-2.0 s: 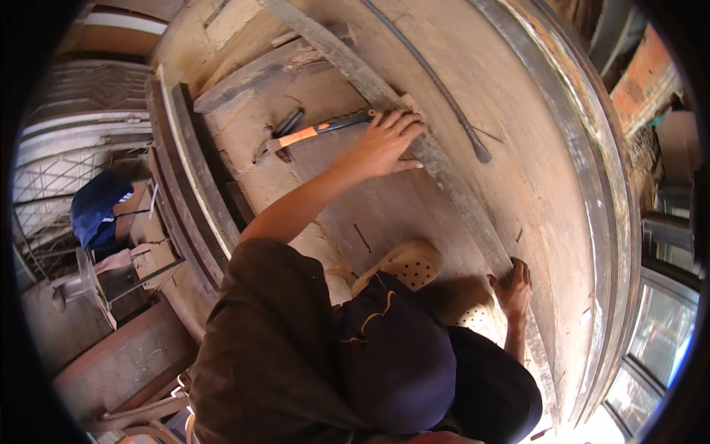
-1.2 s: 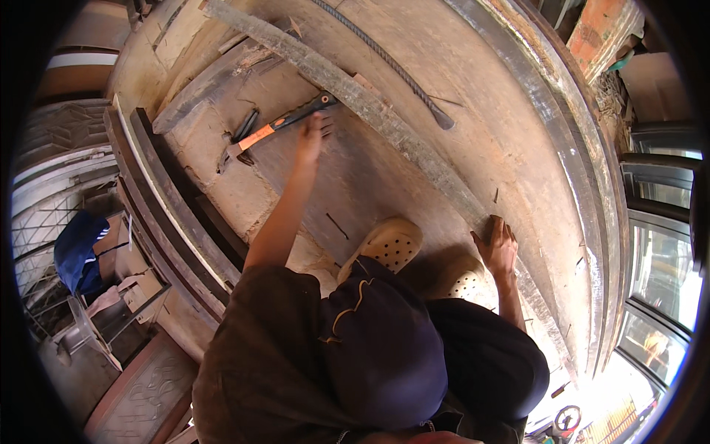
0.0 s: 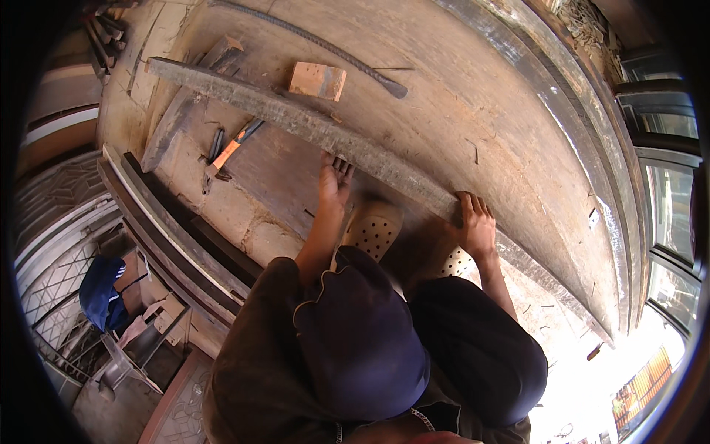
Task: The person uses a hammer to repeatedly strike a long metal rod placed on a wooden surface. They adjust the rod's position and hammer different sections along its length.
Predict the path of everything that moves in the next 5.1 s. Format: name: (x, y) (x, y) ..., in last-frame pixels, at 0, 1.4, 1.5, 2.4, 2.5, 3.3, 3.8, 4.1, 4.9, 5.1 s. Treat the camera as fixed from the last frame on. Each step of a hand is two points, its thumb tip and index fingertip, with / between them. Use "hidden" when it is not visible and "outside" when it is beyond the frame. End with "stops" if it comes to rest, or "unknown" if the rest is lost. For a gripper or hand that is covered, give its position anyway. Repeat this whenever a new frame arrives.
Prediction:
long weathered gray plank: (390, 170) (356, 128) (348, 116) (309, 148) (309, 148) (259, 92) (281, 88) (274, 83) (272, 92) (288, 95)
orange and black claw hammer: (231, 148) (258, 153) (258, 163) (220, 126) (215, 88) (154, 59) (153, 59) (150, 69) (147, 79) (143, 68)
left hand: (325, 153)/(337, 146) (260, 163)/(254, 158) (260, 173)/(257, 172) (266, 141)/(246, 118) (274, 111)/(256, 79) (244, 57)/(242, 56) (269, 55)/(266, 52) (255, 45)/(254, 53) (254, 47)/(250, 53) (259, 55)/(259, 61)
right hand: (448, 223)/(461, 193) (452, 216)/(471, 190) (452, 215)/(472, 188) (283, 141)/(279, 124) (285, 113)/(282, 105) (172, 57)/(187, 61) (163, 68)/(178, 68) (160, 77)/(174, 78) (154, 76)/(166, 77) (154, 70)/(165, 78)

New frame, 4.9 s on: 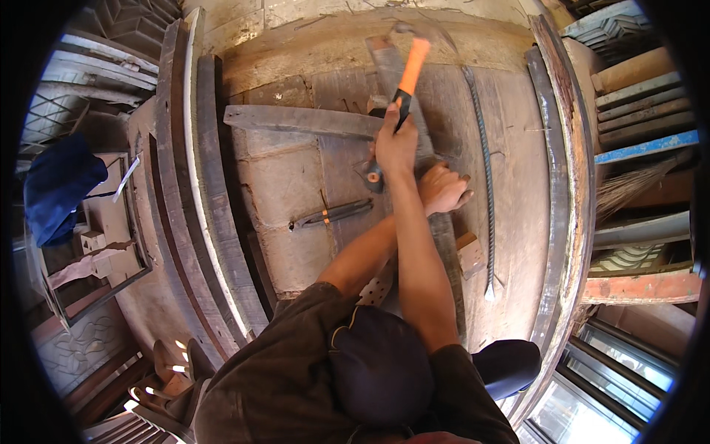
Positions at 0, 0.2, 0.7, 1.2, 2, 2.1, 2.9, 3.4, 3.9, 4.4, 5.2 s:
long weathered gray plank: (440, 233) (441, 238) (408, 135) (432, 226) (440, 229) (442, 228) (447, 225) (448, 223) (449, 232) (440, 225) (447, 228)
orange and black claw hammer: (404, 98) (436, 102) (452, 96) (471, 83) (427, 79) (449, 61) (434, 70) (439, 88) (418, 93) (443, 64) (423, 73)
left hand: (470, 193)/(459, 185) (456, 188)/(445, 184) (462, 185)/(455, 178) (459, 178)/(460, 179) (463, 194)/(463, 178) (463, 196)/(458, 185) (467, 186)/(458, 180) (469, 190)/(463, 187) (467, 198)/(468, 192) (476, 186)/(469, 184) (466, 199)/(469, 184)
right hand: (406, 103)/(404, 113) (427, 113)/(413, 127) (440, 110)/(427, 121) (460, 97)/(446, 110) (422, 91)/(437, 99) (439, 83)/(450, 96) (431, 84)/(446, 92) (438, 104)/(448, 112) (411, 114)/(425, 118) (423, 81)/(436, 89) (418, 93)/(434, 107)

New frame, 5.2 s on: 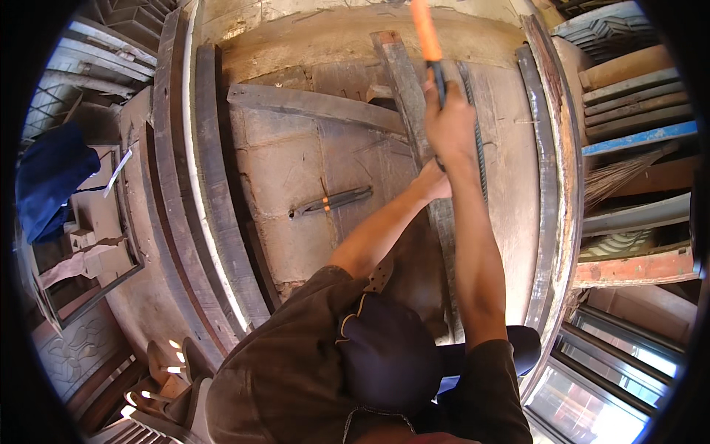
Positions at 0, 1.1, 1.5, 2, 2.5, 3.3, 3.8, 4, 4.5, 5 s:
long weathered gray plank: (442, 220) (413, 266) (412, 290) (412, 290) (412, 290) (421, 359) (429, 349) (432, 345) (428, 342) (429, 339)
orange and black claw hammer: (434, 64) (560, 429) (430, 412) (388, 387) stops
small wooden block: hidden (354, 415) (354, 415) (354, 415) (353, 412) (417, 433) (424, 424) (422, 423) (449, 425) (450, 425)
left hand: (466, 187)/(470, 172) (459, 165)/(450, 152) (467, 186)/(463, 173) (524, 255)/(530, 238) (497, 343)/(500, 333) (462, 411)/(471, 403) (449, 404)/(460, 394) (451, 401)/(459, 395) stops
right hand: (431, 81)/(444, 95) (562, 424)/(567, 425) (434, 410)/(426, 409) (389, 398)/(378, 401) (358, 404)/(351, 423) (418, 428)/outside (418, 418)/(422, 430) (416, 418)/(421, 429) (450, 419)/(449, 429) (392, 411)/(391, 411)

